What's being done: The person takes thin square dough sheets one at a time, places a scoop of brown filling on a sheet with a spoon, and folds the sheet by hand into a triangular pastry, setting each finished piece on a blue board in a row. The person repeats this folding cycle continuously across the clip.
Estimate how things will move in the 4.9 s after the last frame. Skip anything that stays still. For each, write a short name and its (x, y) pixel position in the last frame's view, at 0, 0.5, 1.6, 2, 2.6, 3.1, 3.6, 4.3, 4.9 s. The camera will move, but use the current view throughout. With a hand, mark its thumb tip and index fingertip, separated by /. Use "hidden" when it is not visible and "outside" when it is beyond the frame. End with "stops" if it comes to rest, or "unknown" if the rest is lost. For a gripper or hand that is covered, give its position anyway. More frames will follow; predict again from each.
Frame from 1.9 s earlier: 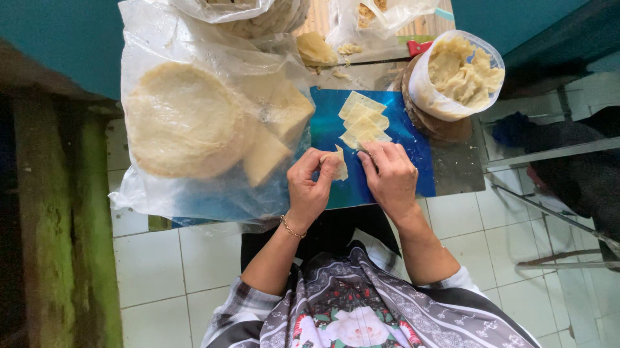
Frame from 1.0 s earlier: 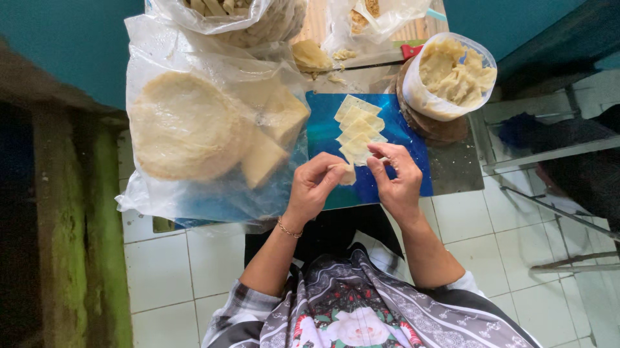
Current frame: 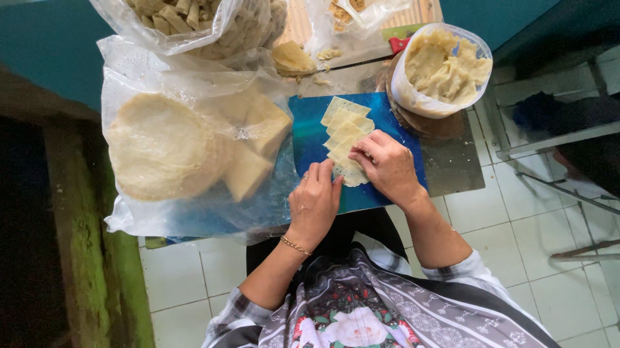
left hand: (340, 178)/(331, 166) (343, 184)/(344, 176) (341, 176)/(341, 171) (343, 173)/(343, 169) (345, 180)/(348, 165) (359, 169)/(348, 172) (343, 159)/(342, 155) (333, 133)/(339, 114) (343, 150)/(341, 117)
right hand: (350, 155)/(356, 151) (442, 141)/(460, 97) (441, 119)/(458, 105) (438, 128)/(450, 109) (389, 148)/(357, 136) (390, 116)/(351, 108) (381, 110)/(343, 102) (375, 111)/(352, 94) (387, 152)/(370, 134)

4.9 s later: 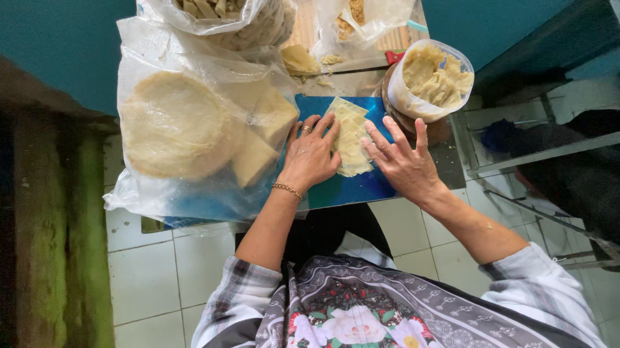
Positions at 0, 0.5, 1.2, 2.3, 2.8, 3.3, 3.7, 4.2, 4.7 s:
small plastic spoon: (352, 22) (352, 22) (352, 22) (352, 22) (364, 18) (375, 14) (383, 12) (363, 154) (361, 153)
scoop of brown filling: hidden hidden hidden hidden hidden hidden (376, 6) (353, 155) (350, 161)
left hand: (336, 154)/(336, 122) (338, 154)/(338, 123) (340, 155)/(343, 122) (335, 147)/(334, 120) (336, 153)/(341, 120) (334, 175)/(335, 155) (332, 176)/(335, 160) (333, 173)/(341, 159) (326, 175)/(333, 162)
right hand: (377, 157)/(362, 139) (358, 128)/(353, 104) (342, 130)/(337, 104) (442, 117)/(458, 96) (350, 16)/(366, 9) (373, 12)/(379, 18) (408, 10)/(406, 12) (382, 156)/(378, 149) (386, 162)/(376, 152)

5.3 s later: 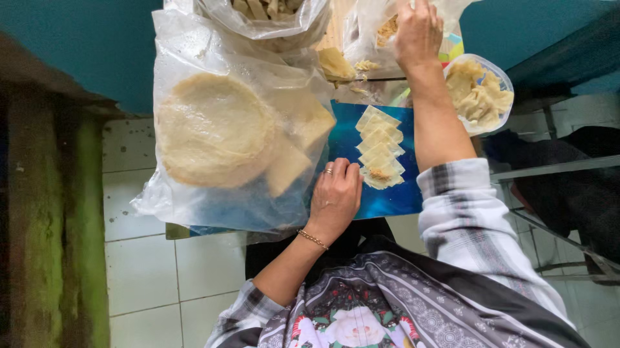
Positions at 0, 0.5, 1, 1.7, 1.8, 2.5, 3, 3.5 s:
thin square dough sheet: (382, 177) (382, 177) (378, 179) (374, 171) (372, 170) (378, 183) (379, 188) (385, 191)
small plastic spoon: (391, 97) (393, 38) stops
left hand: (361, 177)/(355, 175) (353, 174)/(345, 169) (355, 174)/(352, 170) (359, 172)/(357, 169) (359, 168)/(355, 166) (353, 149)/(350, 148) (367, 192)/(362, 192) (370, 196)/(371, 191)
right hand: (405, 8)/outside (389, 180)/(399, 173) (375, 176)/(380, 170) (367, 170)/(370, 166) (365, 166)/(369, 162) (373, 189)/(372, 184) (370, 190)/(377, 186) (375, 194)/(377, 187)

